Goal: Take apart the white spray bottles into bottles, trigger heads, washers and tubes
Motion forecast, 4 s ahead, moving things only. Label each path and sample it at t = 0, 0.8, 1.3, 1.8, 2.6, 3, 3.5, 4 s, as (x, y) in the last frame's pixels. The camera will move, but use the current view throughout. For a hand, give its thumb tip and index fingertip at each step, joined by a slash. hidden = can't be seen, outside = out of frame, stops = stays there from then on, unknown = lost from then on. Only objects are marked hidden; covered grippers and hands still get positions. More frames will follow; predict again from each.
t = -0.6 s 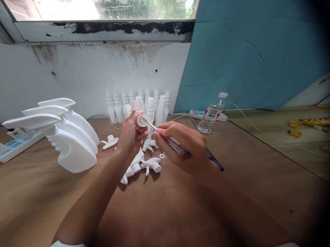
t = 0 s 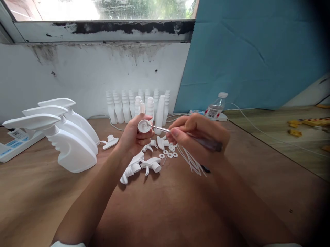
clear-handled screwdriver: (186, 137) (192, 132) (185, 141) (189, 139) (186, 128) (181, 127) (177, 131) (187, 149)
white trigger head: (143, 123) (148, 126) (148, 125) (149, 125) (146, 125) (149, 127) (153, 128) (158, 144)
white ring washer: (144, 126) (148, 128) (149, 127) (152, 129) (146, 127) (149, 128) (167, 132) hidden
left hand: (152, 117)/(143, 126) (156, 121)/(151, 129) (156, 119)/(146, 127) (159, 118)/(146, 124) (154, 119)/(152, 125) (156, 120)/(150, 129) (160, 134)/(153, 130) (156, 151)/(157, 148)
right hand: (172, 133)/(191, 144) (179, 126)/(195, 134) (173, 133)/(186, 145) (175, 131)/(188, 142) (178, 122)/(191, 128) (174, 122)/(187, 126) (177, 127)/(182, 130) (177, 148)/(181, 151)

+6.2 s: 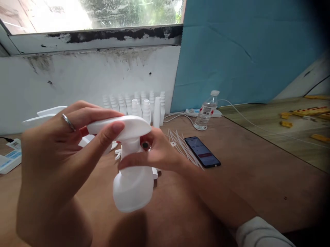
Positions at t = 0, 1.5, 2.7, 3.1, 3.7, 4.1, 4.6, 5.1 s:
clear-handled screwdriver: (146, 145) hidden (265, 90) (267, 101) (251, 107) (171, 133) (175, 121) (188, 116)
white spray bottle body: (133, 182) (132, 161) (117, 119) (123, 123) (127, 122) (132, 134) stops
white trigger head: (124, 130) (154, 113) (311, 46) (300, 49) (277, 46) (146, 109) (115, 102) (114, 107)
thin translucent dip tube: hidden hidden (216, 106) (231, 116) (222, 121) (176, 166) (182, 139) hidden
right hand: (117, 168)/(122, 142) (146, 132)/(143, 122) outside/(291, 40) outside/(281, 56) (283, 56)/(247, 66) (154, 109)/(162, 126) (161, 118)/(160, 123) (181, 106)/(180, 115)

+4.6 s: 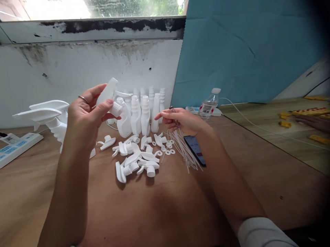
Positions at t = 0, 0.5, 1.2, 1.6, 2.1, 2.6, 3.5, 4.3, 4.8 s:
clear-handled screwdriver: (174, 118) (187, 113) (203, 103) (184, 120) (161, 127) (151, 131) (165, 129) (157, 125) (191, 110)
white trigger head: (112, 97) hidden (115, 119) (119, 118) (120, 118) (110, 118) (119, 120) (115, 120) (128, 119)
white ring washer: hidden (117, 109) (126, 123) (128, 122) (131, 123) (122, 121) (126, 125) (125, 123) (165, 113)
left hand: (115, 101)/(109, 87) (112, 101)/(109, 105) (133, 113)/(128, 115) (135, 110)/(132, 113) (136, 110)/(131, 113) (127, 111)/(119, 120) (136, 115)/(124, 121) (134, 113)/(124, 122) (137, 126)/(135, 119)
right hand: (160, 114)/(159, 120) (180, 103)/(179, 112) (201, 94)/(186, 98) (172, 122)/(170, 117) (154, 129)/(155, 133) (146, 134)/(146, 140) (157, 128)/(163, 136) (156, 119)/(161, 125) (185, 108)/(189, 114)

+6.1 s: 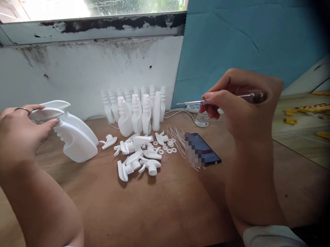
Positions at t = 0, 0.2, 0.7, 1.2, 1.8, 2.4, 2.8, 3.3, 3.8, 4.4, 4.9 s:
clear-handled screwdriver: (219, 101) (220, 104) (175, 130) (186, 119) (185, 115) (176, 112) (187, 115) (213, 97) (249, 83) (247, 88) (241, 88)
white spray bottle body: (106, 152) (117, 155) (152, 164) (142, 153) (133, 159) (130, 161) (124, 167) (95, 171) (100, 111) (105, 119) (102, 116)
white trigger head: (78, 117) (90, 117) (132, 118) (171, 94) (166, 86) hidden hidden hidden (280, 38) (276, 33) (221, 57)
thin translucent dip tube: hidden hidden hidden hidden hidden hidden hidden (194, 93) (203, 102) (202, 104) (211, 117)
right hand: (206, 97)/(212, 106) (215, 99)/(208, 108) (146, 149)/(148, 132) (152, 108)/(157, 114) (159, 107)/(153, 107) (158, 115)/(148, 111) (169, 106)/(153, 98) (250, 56)/(243, 39) (308, 34)/(263, 49) (265, 58)/(248, 57) (225, 59)/(219, 81)

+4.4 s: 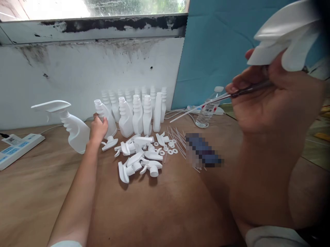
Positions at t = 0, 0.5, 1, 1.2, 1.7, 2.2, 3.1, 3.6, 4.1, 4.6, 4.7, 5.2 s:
clear-handled screwdriver: (253, 89) (247, 89) (182, 116) (185, 109) (198, 100) (179, 120) (166, 135) (179, 133) (176, 129) (172, 121) (166, 123) (171, 122)
white trigger head: (289, 34) (230, 58) (147, 121) (137, 116) (130, 120) (133, 125) (130, 125) (135, 129) (132, 129) (133, 130) (134, 130) (138, 123)
thin translucent dip tube: (206, 105) (215, 118) (191, 153) (192, 144) hidden hidden hidden hidden hidden hidden hidden hidden
white ring washer: hidden hidden hidden hidden (133, 118) (136, 123) (131, 122) (137, 127) (133, 127) (133, 128) (134, 128) hidden
left hand: (105, 119)/(100, 115) (100, 105)/(96, 96) (156, 113)/(154, 114) (138, 103)/(142, 108) (135, 106)/(131, 112) (140, 112)/(136, 116) (132, 114)/(127, 118) (139, 117)/(133, 120) (137, 117)/(130, 121) (143, 119)/(136, 123) (144, 120)/(137, 123) (149, 121)/(143, 124)
right hand: (271, 59)/(255, 58) (231, 60)/(224, 83) (161, 115)/(181, 129) (167, 108)/(166, 117) (186, 90)/(181, 98) (174, 103)/(170, 120) (160, 123)/(172, 144) (176, 117)/(178, 138) (175, 115)/(177, 133) (172, 105)/(173, 121) (167, 108)/(169, 120) (166, 110)/(172, 122)

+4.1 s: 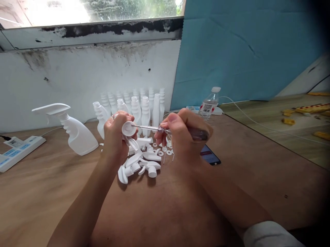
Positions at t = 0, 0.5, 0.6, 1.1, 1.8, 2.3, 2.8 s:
clear-handled screwdriver: (169, 130) (166, 123) (160, 124) (166, 123) (177, 114) (182, 141) (178, 147)
white trigger head: (128, 130) (129, 132) (130, 132) (134, 125) (124, 132) (113, 150) (109, 154)
left hand: (133, 119)/(126, 123) (138, 121)/(131, 124) (139, 121)/(132, 125) (145, 123)/(140, 126) (128, 136)/(127, 134) (115, 155)/(116, 151) (116, 154)/(116, 152)
right hand: (167, 117)/(170, 134) (165, 107)/(167, 122) (161, 109)/(164, 122) (161, 111)/(166, 123) (171, 107)/(183, 117) (178, 141)/(177, 142) (177, 150)/(172, 146)

